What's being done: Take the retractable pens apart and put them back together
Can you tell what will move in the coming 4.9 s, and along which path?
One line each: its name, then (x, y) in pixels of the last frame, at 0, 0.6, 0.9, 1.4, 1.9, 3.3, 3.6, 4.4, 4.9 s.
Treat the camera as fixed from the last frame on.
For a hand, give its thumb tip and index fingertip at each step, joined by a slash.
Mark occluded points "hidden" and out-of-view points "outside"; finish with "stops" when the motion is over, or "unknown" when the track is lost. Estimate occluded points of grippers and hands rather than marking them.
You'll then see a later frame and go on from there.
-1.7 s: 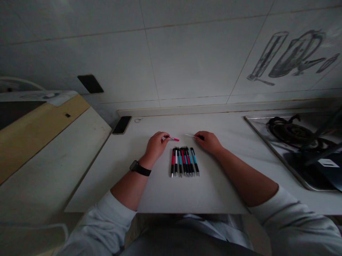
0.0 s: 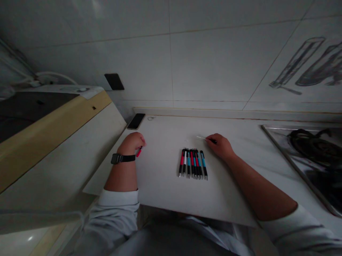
black pen grip section: (212, 140) (197, 141) (192, 142) (188, 144) (185, 144) (187, 145) (179, 139) (178, 137) (177, 137)
white ink refill: (201, 137) (208, 135) (205, 138) (206, 138) (214, 133) (209, 134) stops
left hand: (145, 146)/(144, 144) (192, 146)/(191, 141) (191, 145)/(192, 140) (191, 145)/(194, 144) (188, 145)/(190, 145) (190, 146)/(191, 144) (184, 140)/(183, 138) (183, 138)/(182, 138) (182, 137)/(181, 137)
right hand: (207, 140)/(205, 140) (204, 138)/(204, 139) (200, 140)/(200, 140) (202, 139)/(202, 139) (211, 133)/(210, 132) (195, 141)/(195, 144) (207, 135)/(205, 135) (196, 136)/(195, 135) (192, 137)/(191, 135)

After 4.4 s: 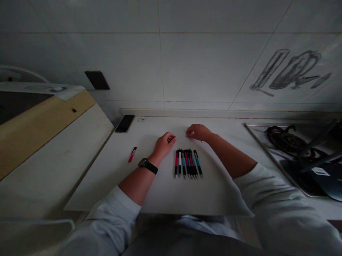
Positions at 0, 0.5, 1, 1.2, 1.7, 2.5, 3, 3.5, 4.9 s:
right hand: (188, 136)/(187, 135) (185, 137)/(184, 136) (182, 141)/(182, 142) (182, 142)/(182, 142) (190, 139)/(186, 139) (208, 132)/(207, 131) (208, 132)/(207, 130) (198, 138)/(195, 135) (191, 137)/(189, 134)

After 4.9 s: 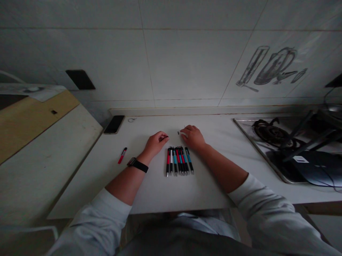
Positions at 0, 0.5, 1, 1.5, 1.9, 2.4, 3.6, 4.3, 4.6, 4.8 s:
black pen grip section: (163, 138) (163, 138) (163, 138) (169, 142) (176, 137) (175, 138) (177, 136) (177, 137) stops
silver pen tip: hidden hidden hidden hidden hidden (170, 138) (163, 133) hidden hidden hidden
left hand: (168, 139)/(167, 138) (168, 138)/(167, 137) (168, 138)/(167, 137) (173, 144)/(171, 140) (171, 140)/(171, 141) (170, 137)/(167, 144) (162, 133)/(161, 140) (134, 130)/(136, 131) (136, 130)/(138, 128) (157, 138)/(162, 130)
right hand: (182, 135)/(181, 132) (174, 134)/(173, 134) (172, 134)/(170, 134) (175, 142)/(174, 142) (180, 135)/(180, 141) (178, 135)/(179, 142) (179, 138)/(177, 137) (179, 139)/(176, 137) stops

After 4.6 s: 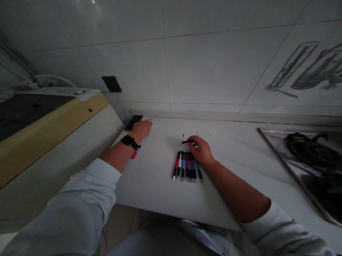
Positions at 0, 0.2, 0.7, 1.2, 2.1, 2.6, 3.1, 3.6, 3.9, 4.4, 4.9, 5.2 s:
black pen grip section: (188, 142) (186, 143) (186, 145) (172, 134) (163, 131) stops
left hand: (151, 130)/(153, 128) (168, 140)/(174, 133) (182, 150)/(189, 141) (171, 140)/(173, 133) (161, 135)/(163, 129) (181, 141)/(183, 135) (182, 143)/(187, 140) (182, 140)/(185, 136) (182, 141)/(185, 137) (180, 142)/(181, 136) (185, 142)/(185, 138) (185, 140)/(186, 136)
right hand: (190, 144)/(187, 141) (189, 144)/(186, 141) (188, 143)/(188, 138) (191, 141)/(191, 135) (195, 139)/(194, 133) (202, 143)/(197, 141) (197, 143)/(193, 141) stops

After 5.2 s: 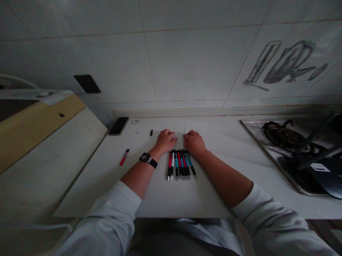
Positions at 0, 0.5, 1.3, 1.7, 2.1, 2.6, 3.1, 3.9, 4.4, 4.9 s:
blue pen barrel: (190, 160) (190, 160) (190, 160) (190, 160) (190, 160) (190, 160) (190, 160) (191, 160) (189, 149) (175, 140)
black pen grip with refill: (194, 171) (194, 171) (194, 171) (194, 171) (194, 171) (194, 171) (194, 171) (192, 171) (190, 157) (188, 142)
left hand: (176, 138)/(176, 135) (173, 138)/(174, 130) (174, 140)/(176, 135) (175, 141)/(177, 135) (176, 141)/(177, 135) (178, 141)/(178, 134) (178, 141)/(178, 135) (168, 136)/(169, 129) (175, 145)/(179, 141) (171, 140)/(172, 139)
right hand: (186, 139)/(184, 137) (191, 136)/(188, 131) (208, 130)/(206, 129) (206, 130)/(205, 129) (189, 135)/(186, 133) (188, 137)/(186, 135) (190, 136)/(188, 136) (191, 154)/(188, 146) (192, 152)/(189, 147) (184, 143)/(183, 141)

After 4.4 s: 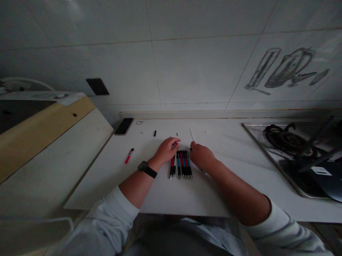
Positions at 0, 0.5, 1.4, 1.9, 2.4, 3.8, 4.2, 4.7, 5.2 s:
blue pen barrel: (191, 149) (178, 141) (178, 141) (177, 140) (177, 140) (176, 142) (168, 140) (163, 141) (142, 149)
black pen grip with refill: (192, 157) (190, 143) (190, 142) (189, 141) (189, 142) (190, 144) (192, 143) (193, 143) (195, 142)
left hand: (178, 145)/(181, 141) (174, 140)/(175, 140) (173, 142)/(174, 142) (173, 141)/(173, 140) (173, 141)/(173, 140) (173, 142)/(174, 141) (165, 141)/(166, 139) (159, 138)/(163, 137) (146, 141)/(146, 144)
right hand: (194, 153)/(192, 148) (187, 144)/(185, 142) (186, 141)/(184, 141) (186, 142)/(185, 142) (186, 143)/(185, 143) (186, 145)/(185, 145) (190, 144)/(188, 144) (191, 144)/(190, 144) (193, 144)/(192, 144)

